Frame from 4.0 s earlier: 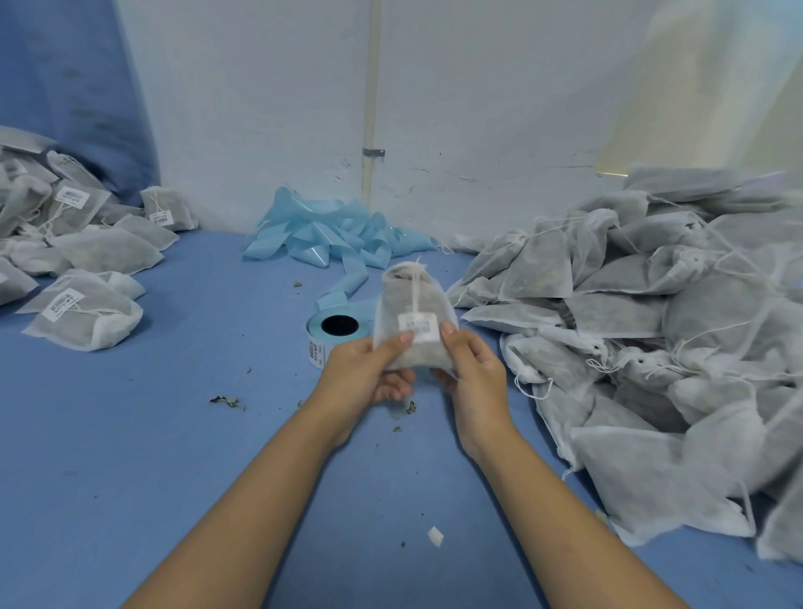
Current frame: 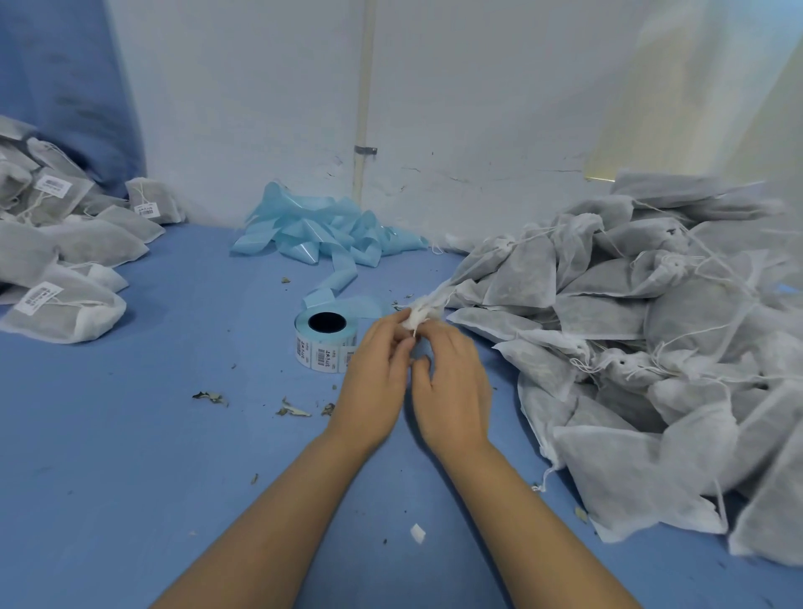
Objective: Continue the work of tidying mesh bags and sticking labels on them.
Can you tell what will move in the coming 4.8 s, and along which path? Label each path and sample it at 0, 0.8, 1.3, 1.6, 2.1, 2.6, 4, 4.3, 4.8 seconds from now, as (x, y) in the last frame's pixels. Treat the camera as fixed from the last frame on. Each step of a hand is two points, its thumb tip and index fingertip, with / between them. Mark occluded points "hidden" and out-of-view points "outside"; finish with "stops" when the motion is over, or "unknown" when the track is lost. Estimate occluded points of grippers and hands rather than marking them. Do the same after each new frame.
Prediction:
white mesh drawstring bag: (424, 319) (428, 350) (419, 352) (419, 347) (419, 345) (420, 345) (387, 325) (389, 328) (396, 335)
left hand: (407, 336)/(420, 332) (408, 340)/(411, 359) (400, 329)/(408, 337) (399, 335)/(405, 338) (406, 338)/(414, 342) (409, 344)/(415, 350) (353, 295)/(364, 288) (354, 314)/(371, 294) (355, 317)/(364, 286)

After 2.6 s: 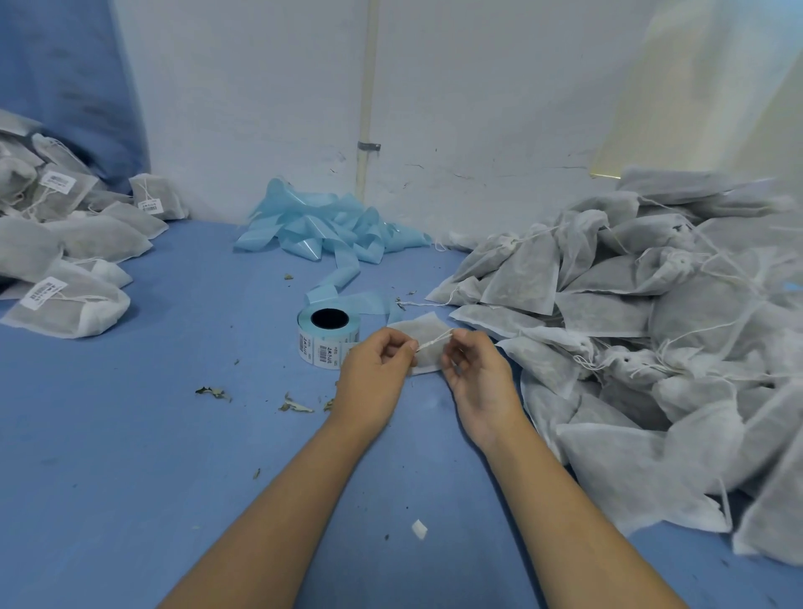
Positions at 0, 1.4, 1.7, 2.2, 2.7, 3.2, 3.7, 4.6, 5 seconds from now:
white mesh drawstring bag: (423, 342) (390, 321) (392, 324) (399, 331) (395, 326) (361, 308) (367, 360) (374, 359) (358, 358)
left hand: (412, 340)/(418, 347) (356, 291)/(367, 284) (357, 310)/(374, 290) (358, 313)/(367, 282) (413, 315)/(338, 279) (371, 301)/(366, 291) (359, 356)/(360, 353) (374, 366)/(387, 341) (363, 359)/(367, 348)
right hand: (452, 333)/(451, 349) (414, 337)/(427, 338) (411, 334)/(421, 339) (421, 335)/(423, 341) (420, 334)/(421, 339) (405, 345)/(406, 343) (399, 363)/(392, 347) (421, 351)/(436, 330) (417, 340)/(428, 316)

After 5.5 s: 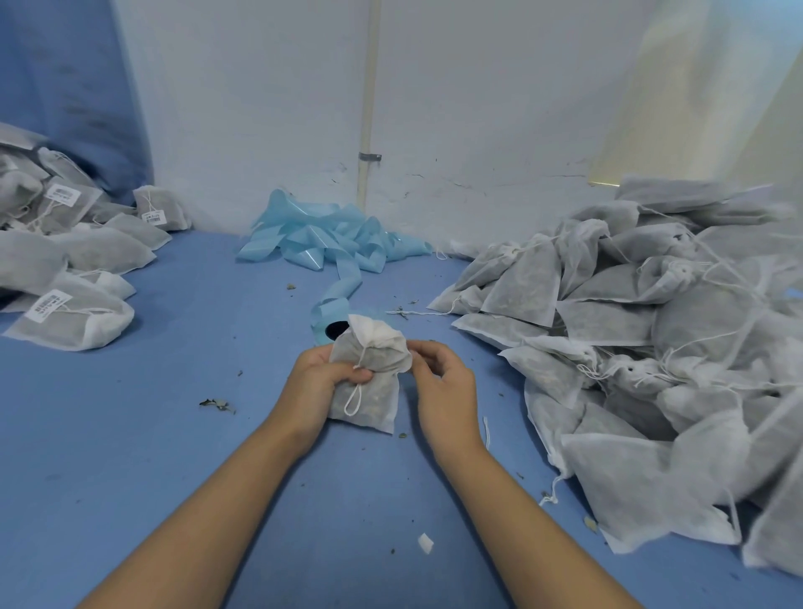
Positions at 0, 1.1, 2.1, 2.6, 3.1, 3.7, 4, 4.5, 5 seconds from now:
white mesh drawstring bag: (369, 374) (367, 375) (365, 373) (362, 339) (354, 326) (352, 326) (352, 325) (383, 327) (391, 325)
left hand: (372, 377)/(382, 367) (368, 379)/(378, 368) (364, 376)/(375, 363) (364, 339)/(366, 322) (364, 319)/(361, 301) (358, 319)/(358, 303) (358, 318)/(359, 305) (394, 326)/(391, 317) (393, 336)/(397, 344)
right hand: (408, 352)/(400, 345) (399, 358)/(394, 347) (416, 354)/(409, 349) (451, 340)/(447, 332) (391, 345)/(389, 335) (380, 358)/(376, 343) (376, 367)/(363, 353) (390, 352)/(390, 345) (412, 343)/(408, 341)

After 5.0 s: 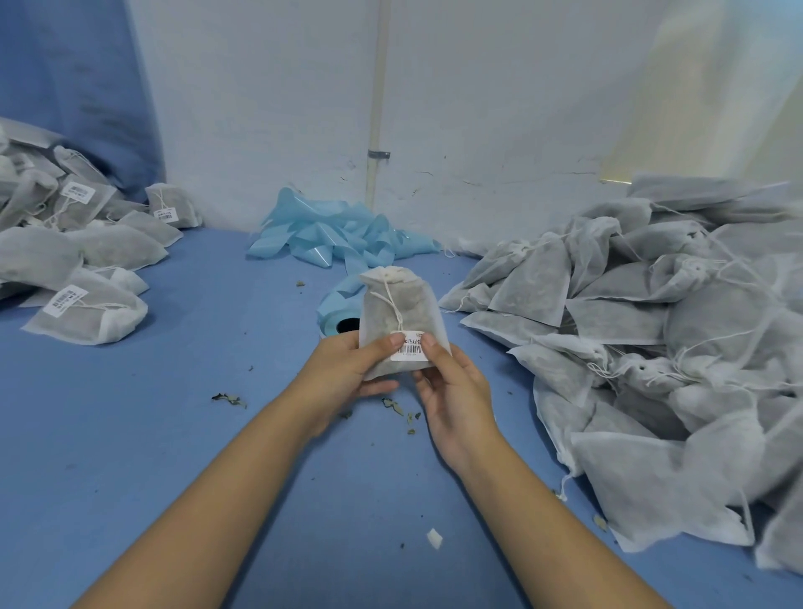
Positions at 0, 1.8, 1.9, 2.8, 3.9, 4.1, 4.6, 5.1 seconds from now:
white mesh drawstring bag: (400, 321) (111, 247) stops
white mesh drawstring bag: (552, 372) (461, 284) (451, 302) (460, 338) (449, 333) (422, 337) (429, 334) (433, 332)
roll of barcode labels on blue backing: (343, 326) (343, 326) (343, 326) (344, 339) (302, 336) stops
left hand: (402, 332)/(406, 340) (413, 330)/(448, 310) (400, 329)/(438, 311) (360, 359)/(367, 337) (407, 344)/(411, 350) (405, 348)/(403, 353) (407, 350)/(422, 354) (417, 380)/(437, 347)

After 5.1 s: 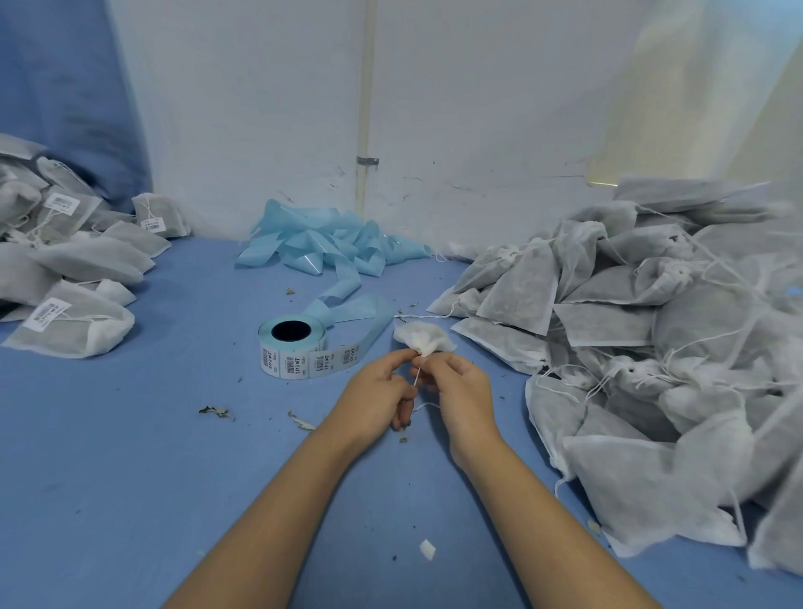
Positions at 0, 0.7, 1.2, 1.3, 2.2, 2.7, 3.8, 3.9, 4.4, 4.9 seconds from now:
left hand: (408, 387)/(428, 353) (415, 359)/(417, 361) (406, 357)/(406, 361) (417, 359)/(429, 355) (411, 358)/(417, 374) (396, 339)/(402, 351) (407, 350)/(415, 357) (405, 351)/(414, 357) (397, 349)/(406, 357) (390, 346)/(398, 355)
right hand: (416, 363)/(412, 368) (435, 343)/(425, 345) (432, 351)/(431, 366) (431, 351)/(426, 359) (432, 346)/(430, 335) (403, 357)/(399, 358) (435, 348)/(434, 351) (441, 345)/(440, 347) (434, 346)/(435, 350) (422, 360)/(420, 363)

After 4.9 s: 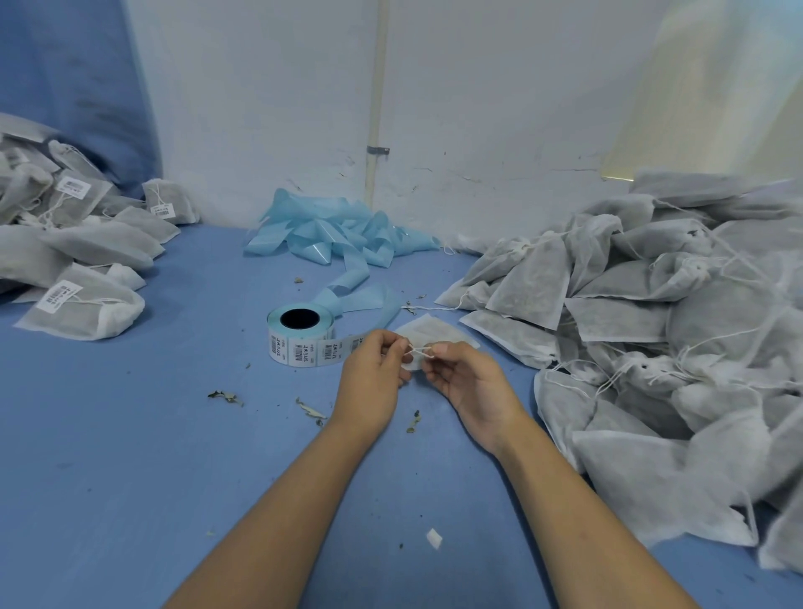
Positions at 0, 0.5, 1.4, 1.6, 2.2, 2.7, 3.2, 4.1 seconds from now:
white mesh drawstring bag: (430, 342) (424, 343) (406, 334) (407, 330) (384, 358) (345, 371) (373, 387) (370, 386)
left hand: (399, 336)/(407, 345) (392, 363)/(409, 323) (373, 321)/(395, 319) (401, 343)/(407, 323) (369, 337)/(388, 329) (322, 340)/(340, 319) (367, 367)/(395, 356) (365, 364)/(386, 354)
right hand: (431, 351)/(429, 353) (433, 347)/(431, 345) (425, 344)/(433, 347) (429, 343)/(434, 347) (418, 354)/(426, 344) (418, 362)/(417, 347) (406, 361)/(408, 308) (395, 359)/(415, 348)

